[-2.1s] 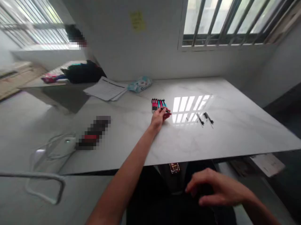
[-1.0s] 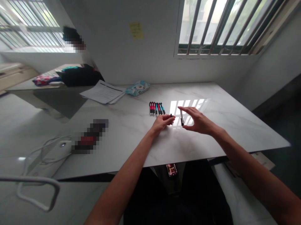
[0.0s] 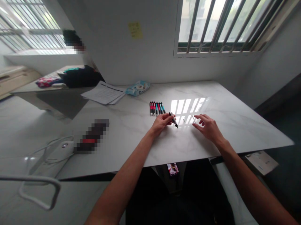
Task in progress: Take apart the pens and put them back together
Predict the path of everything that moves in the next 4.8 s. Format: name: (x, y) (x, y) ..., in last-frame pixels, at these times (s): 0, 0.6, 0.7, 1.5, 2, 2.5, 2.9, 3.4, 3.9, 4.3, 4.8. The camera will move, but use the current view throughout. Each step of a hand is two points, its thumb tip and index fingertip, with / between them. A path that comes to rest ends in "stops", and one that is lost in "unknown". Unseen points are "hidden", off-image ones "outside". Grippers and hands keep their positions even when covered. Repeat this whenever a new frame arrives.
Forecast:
thin pen ink refill: hidden hidden hidden hidden hidden hidden hidden hidden (193, 120) (186, 112) (177, 103)
left hand: (174, 116)/(175, 116) (175, 117)/(175, 117) (174, 117)/(175, 117) (177, 120)/(178, 120) (176, 119)/(177, 121) (177, 121)/(178, 121) (178, 121)/(178, 123) (176, 118)/(176, 119) (175, 117)/(175, 117) stops
right hand: (194, 123)/(193, 117) (195, 123)/(194, 124) (194, 123)/(192, 121) (182, 114)/(182, 112) (176, 119)/(174, 118) (177, 113)/(177, 113) (175, 114)/(176, 115) (176, 116)/(175, 115) (195, 125)/(196, 126) (190, 114)/(189, 115) (176, 106)/(176, 106)

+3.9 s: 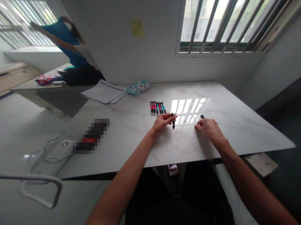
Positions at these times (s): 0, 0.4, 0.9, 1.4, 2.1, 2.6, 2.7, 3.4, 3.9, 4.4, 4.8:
black and white pen barrel: (173, 122) (173, 122) (172, 122) (170, 118) (172, 125) (172, 128) (173, 127) (173, 127) (172, 126) (173, 125) (163, 113)
black pen grip section: (172, 115) (172, 115) (171, 115) (168, 112) (172, 117) (173, 120) (174, 119) (173, 120) (172, 119) (177, 113) (184, 104)
thin pen ink refill: (195, 120) (187, 112) (179, 104) (171, 107) (176, 113) (177, 116) (177, 116) (177, 116) (177, 113) (177, 115) (169, 106)
left hand: (177, 118)/(177, 118) (176, 117)/(176, 117) (176, 117)/(175, 117) (173, 114)/(172, 113) (176, 120)/(176, 119) (177, 124)/(176, 123) (177, 124)/(176, 123) (178, 123)/(176, 124) (177, 122)/(175, 123) (177, 123)/(175, 122) (169, 112)/(166, 110)
right hand: (196, 125)/(198, 126) (192, 114)/(190, 115) (178, 106)/(178, 106) (176, 108)/(177, 110) (178, 114)/(177, 113) (182, 108)/(181, 107) (181, 109)/(180, 108) (180, 110)/(179, 107) (176, 116)/(174, 115) (180, 111)/(179, 110) (186, 103)/(184, 104)

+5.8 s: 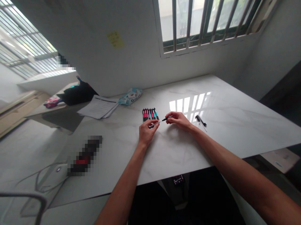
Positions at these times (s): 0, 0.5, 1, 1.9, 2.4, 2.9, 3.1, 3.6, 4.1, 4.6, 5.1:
black and white pen barrel: (154, 124) (156, 126) (156, 126) (157, 126) (157, 125) (156, 124) (155, 124) (154, 124) (159, 122) (165, 114) (156, 115)
black pen grip section: (165, 119) (163, 122) (164, 122) (164, 123) (164, 122) (164, 122) (162, 121) (161, 121) (164, 118) (173, 116) (157, 120)
left hand: (159, 123)/(159, 122) (161, 125)/(160, 122) (161, 125)/(161, 122) (162, 124)/(161, 123) (162, 125)/(162, 122) (161, 124)/(160, 122) (160, 125)/(160, 122) (159, 124)/(159, 123) (163, 123)/(163, 121) (142, 118)/(141, 113) (144, 120)/(143, 114)
right hand: (167, 120)/(166, 118) (166, 121)/(164, 120) (167, 121)/(167, 120) (166, 119)/(168, 122) (166, 120)/(167, 122) (166, 119)/(169, 123) (165, 121)/(167, 122) (164, 123)/(165, 122) (165, 117)/(164, 116) (171, 117)/(172, 116) (160, 116)/(161, 113)

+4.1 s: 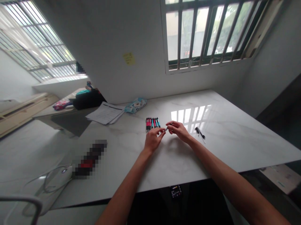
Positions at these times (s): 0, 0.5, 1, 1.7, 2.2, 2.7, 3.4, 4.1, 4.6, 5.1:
black and white pen barrel: (162, 131) (167, 124) (159, 124) stops
black pen grip section: (167, 129) (175, 127) (161, 129) stops
black pen grip section: (198, 131) (198, 131) (198, 131) (198, 131) (198, 131) (198, 130) (165, 136) (160, 135) stops
left hand: (165, 132)/(166, 131) (146, 126)/(146, 121) (147, 128)/(148, 123) (151, 129)/(152, 125) (161, 133)/(162, 133) (161, 133)/(162, 133) (169, 137)/(168, 134) (167, 134)/(167, 132) stops
right hand: (167, 127)/(167, 126) (173, 127)/(174, 126) (163, 125)/(163, 122) (176, 127)/(172, 123) (202, 132)/(194, 123) (201, 132)/(195, 125) (169, 142)/(163, 136) (196, 129)/(195, 127) (178, 128)/(178, 125) (167, 134)/(169, 131)

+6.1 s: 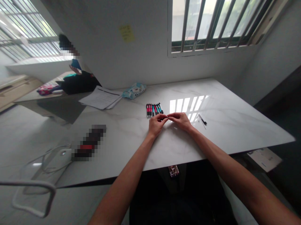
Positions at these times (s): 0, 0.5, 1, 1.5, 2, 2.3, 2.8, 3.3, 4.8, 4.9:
black and white pen barrel: (203, 120) (203, 120) (203, 120) (203, 120) (194, 114) (170, 124) (170, 124) (170, 124) (167, 124) (167, 124)
black pen grip section: (163, 119) (163, 120) (164, 114) (165, 113) (166, 114) (168, 116) stops
right hand: (168, 118)/(167, 117) (169, 117)/(170, 120) (168, 117)/(168, 122) (206, 123)/(197, 107) (196, 121)/(192, 105) (172, 131)/(165, 115) (194, 120)/(196, 112) (198, 119)/(198, 120) (173, 117)/(173, 115) (172, 118)/(172, 116)

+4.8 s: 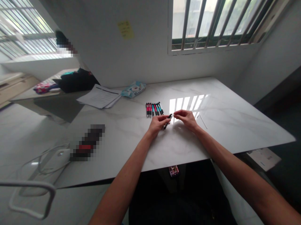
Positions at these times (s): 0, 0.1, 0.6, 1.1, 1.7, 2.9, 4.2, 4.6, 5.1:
thin pen ink refill: (203, 122) (203, 122) (203, 122) (202, 118) (197, 105) (172, 111) stops
right hand: (173, 116)/(174, 114) (173, 117)/(173, 115) (172, 119)/(170, 115) (202, 119)/(205, 118) (198, 111)/(197, 109) (199, 119)/(195, 118) (179, 107)/(178, 106) (177, 107)/(177, 105) (174, 111)/(172, 108)

